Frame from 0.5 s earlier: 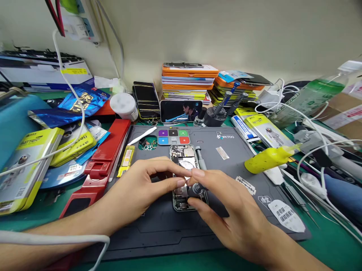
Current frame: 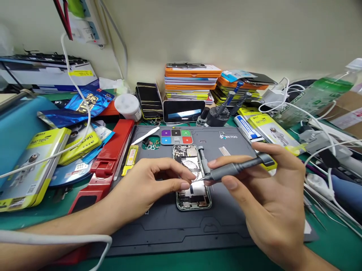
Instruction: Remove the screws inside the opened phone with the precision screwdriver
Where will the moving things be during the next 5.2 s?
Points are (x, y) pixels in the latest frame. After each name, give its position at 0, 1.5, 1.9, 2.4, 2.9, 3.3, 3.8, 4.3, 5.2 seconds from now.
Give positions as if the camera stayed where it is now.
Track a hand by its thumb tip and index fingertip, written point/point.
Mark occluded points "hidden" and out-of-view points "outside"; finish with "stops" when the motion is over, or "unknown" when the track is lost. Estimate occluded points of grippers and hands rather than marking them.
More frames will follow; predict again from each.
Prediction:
gray precision screwdriver: (233, 169) (227, 166) (225, 163) (223, 165) (223, 165) (222, 164) (220, 165) (220, 165) (219, 191)
left hand: (194, 181)/(193, 179) (194, 182)/(191, 186) (197, 184)/(195, 186) (197, 186)/(192, 188) (198, 188)/(196, 189) (201, 194)/(207, 192) (199, 188)/(205, 194) (199, 189)/(205, 195) (176, 153)/(178, 167)
right hand: (228, 177)/(250, 148) (228, 171)/(239, 140) (231, 165)/(237, 137) (230, 165)/(234, 137) (229, 167)/(233, 138) (228, 163)/(229, 136) (228, 165)/(229, 136) (230, 166)/(228, 137) (215, 200)/(213, 174)

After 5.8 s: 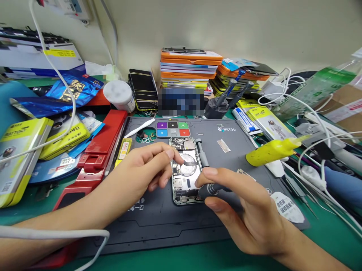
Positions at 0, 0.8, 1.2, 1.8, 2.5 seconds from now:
gray precision screwdriver: (208, 190) (209, 195) (210, 196) (216, 203) (207, 185)
left hand: (176, 149)/(178, 163) (173, 139)/(151, 166) (192, 190)/(169, 202) (193, 223)/(178, 220) unknown
right hand: (209, 197)/(207, 173) (221, 205)/(206, 179) (223, 190)/(210, 179) (211, 190)/(210, 178) (210, 179)/(205, 160)

